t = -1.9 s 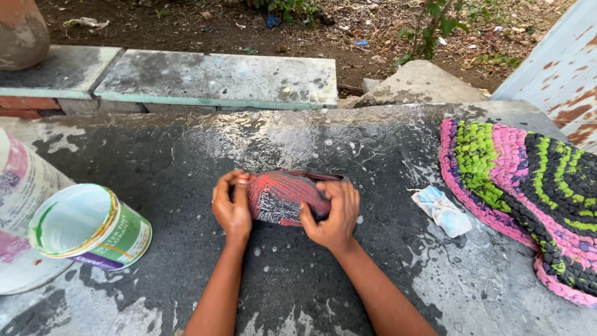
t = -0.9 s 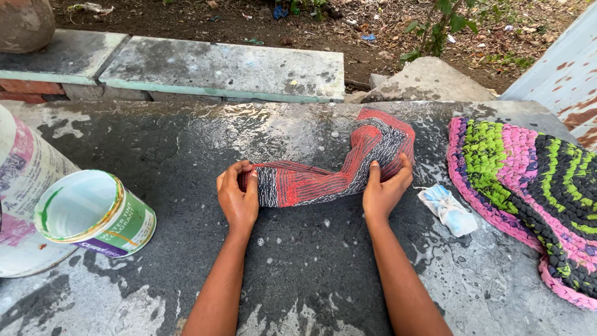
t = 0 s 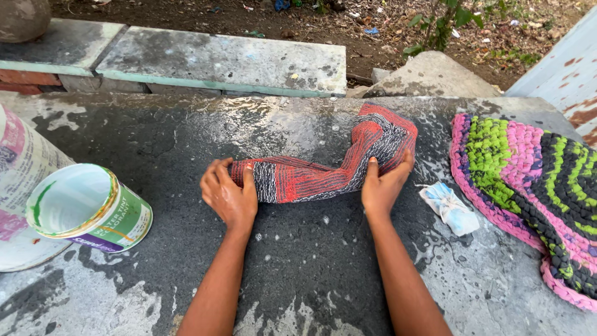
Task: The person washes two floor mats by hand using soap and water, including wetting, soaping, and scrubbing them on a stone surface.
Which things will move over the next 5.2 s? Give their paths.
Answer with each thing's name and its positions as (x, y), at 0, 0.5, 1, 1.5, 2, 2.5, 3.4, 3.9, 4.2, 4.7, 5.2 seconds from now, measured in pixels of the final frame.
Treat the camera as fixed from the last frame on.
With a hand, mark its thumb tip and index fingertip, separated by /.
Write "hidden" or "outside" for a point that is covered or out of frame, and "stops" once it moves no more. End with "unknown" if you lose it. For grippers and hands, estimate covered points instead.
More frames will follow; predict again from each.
red mat with black-and-white rectangle: (338, 174) (333, 175) (316, 166) (318, 169) (317, 167) (315, 165) (316, 162) (315, 159) (316, 160) (316, 160) (307, 160)
left hand: (248, 169)/(228, 161) (248, 168)/(228, 162) (207, 170)/(200, 167) (223, 168)/(205, 160) (222, 166)/(203, 157) (229, 177)/(209, 152) (239, 178)/(210, 146) (229, 163)/(193, 154) (253, 174)/(205, 151) (247, 178)/(194, 149) (229, 173)/(196, 141)
right hand: (374, 159)/(410, 149) (358, 206)/(380, 142) (341, 165)/(366, 141) (341, 168)/(366, 148) (340, 161)/(363, 145) (340, 162)/(363, 145) (344, 162)/(365, 147) (338, 162)/(361, 149) (336, 163)/(359, 150) (336, 163)/(361, 150) (349, 157)/(378, 146)

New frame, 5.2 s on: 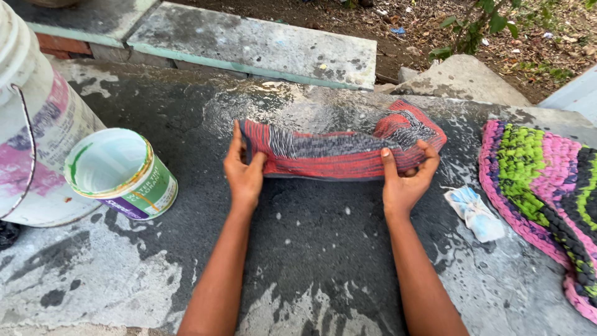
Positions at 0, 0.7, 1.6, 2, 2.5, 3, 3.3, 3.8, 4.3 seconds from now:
red mat with black-and-white rectangle: (342, 151) (337, 175) (318, 197) (321, 194) (313, 156) (305, 169) (302, 161) (301, 161) (301, 183)
left hand: (261, 156)/(233, 122) (224, 140)/(217, 108) (263, 147)/(241, 126) (250, 146)/(226, 123) (213, 122)/(199, 104) (227, 217)/(218, 185) (228, 216)/(216, 199) (213, 217)/(220, 208) (208, 237)/(220, 226)
right hand: (386, 152)/(417, 144) (440, 150)/(459, 142) (400, 177)/(424, 154) (430, 187)/(415, 165) (443, 87)/(453, 61) (388, 255)/(383, 228) (405, 216)/(399, 204) (401, 229)/(404, 212) (399, 216)/(404, 193)

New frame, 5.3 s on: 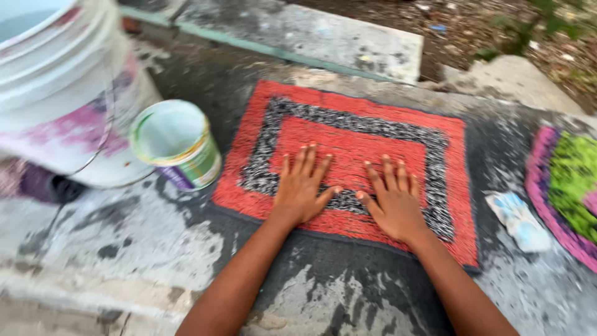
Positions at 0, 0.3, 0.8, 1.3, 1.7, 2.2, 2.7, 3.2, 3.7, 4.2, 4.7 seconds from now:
small green and purple paint tub: (175, 145) (175, 145) (222, 152) (335, 129) (343, 125) (336, 141) (358, 170) (313, 129) (322, 133) (327, 103) (340, 107)
left hand: (339, 188)/(327, 152) (335, 194)/(326, 154) (330, 185)/(318, 155) (336, 184)/(330, 162) (282, 142)/(309, 140) (284, 140)/(320, 143) (309, 159)/(330, 157) (257, 138)/(301, 138) (268, 149)/(294, 130) (265, 130)/(311, 116) (290, 119)/(314, 107)
right hand: (359, 193)/(370, 161) (275, 179)/(275, 141) (254, 181)/(255, 161) (353, 169)/(365, 162) (372, 161)/(386, 151) (403, 159)/(398, 147) (403, 165)/(390, 150) (484, 149)/(483, 149) (390, 135)/(377, 129) (542, 68)/(515, 75) (436, 107)/(424, 105)

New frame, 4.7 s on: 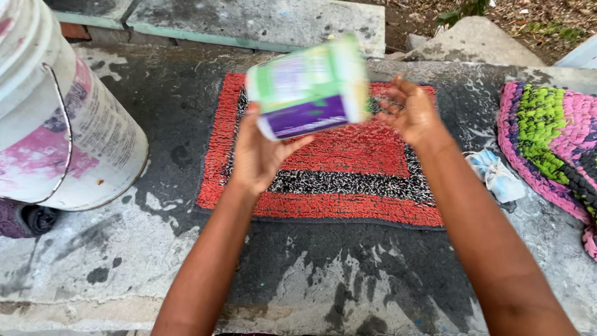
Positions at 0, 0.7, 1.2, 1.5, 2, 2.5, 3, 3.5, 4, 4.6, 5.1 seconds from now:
small green and purple paint tub: (308, 89) (153, 62) (257, 106) (259, 113) (126, 27) outside outside (20, 32) (14, 25) (13, 37) outside
left hand: (258, 106)/(282, 92) (92, 93)/(138, 73) (209, 124)/(208, 93) (249, 151)/(206, 78) (72, 103)/outside outside outside outside outside outside outside
right hand: (402, 78)/(390, 78) (278, 113)/(272, 119) (329, 120)/(319, 102) (331, 104)/(312, 111) (247, 51)/(245, 34) outside outside (45, 41)/(50, 17) (24, 24)/(41, 23) (37, 48)/(52, 39) outside

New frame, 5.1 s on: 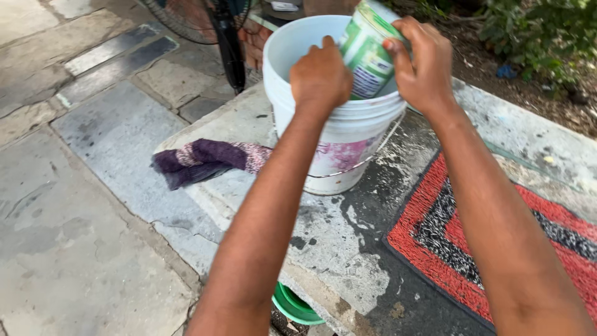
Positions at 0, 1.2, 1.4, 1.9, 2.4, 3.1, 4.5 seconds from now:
small green and purple paint tub: (371, 49) (463, 159) (408, 208) (367, 215) (364, 226) stops
left hand: (340, 70)/(326, 52) (338, 65)/(332, 69) (335, 61)/(333, 61) (392, 121)/(393, 110) (382, 176)/(389, 174) (579, 295)/(579, 315) outside
right hand: (388, 43)/(390, 34) (484, 153)/(481, 145) (422, 210)/(418, 202) (385, 199)/(376, 202) (349, 210)/(357, 216) outside outside

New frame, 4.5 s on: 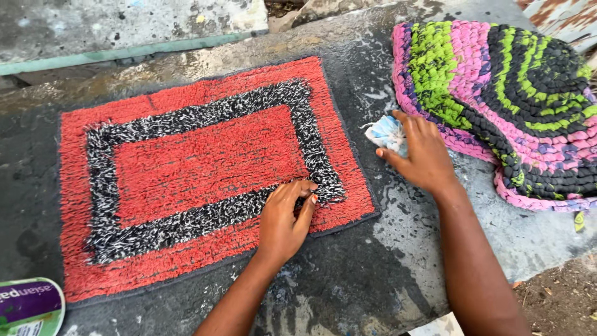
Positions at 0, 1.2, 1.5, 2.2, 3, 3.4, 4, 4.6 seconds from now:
blue and white detergent packet: (388, 134) (302, 187) (332, 151) (320, 190) (327, 191) (326, 196) (324, 203) (183, 215)
left hand: (313, 195)/(313, 187) (279, 184)/(259, 160) (281, 185)/(258, 159) (282, 184)/(262, 160) (285, 186)/(270, 163) (290, 190)/(276, 168) (158, 195)/(146, 186) (78, 209)/(72, 200)
right hand: (378, 153)/(396, 112) (310, 199)/(303, 156) (330, 164)/(335, 124) (325, 207)/(318, 154) (332, 207)/(330, 167) (332, 209)/(332, 172) (332, 208)/(326, 161) (215, 203)/(224, 159)

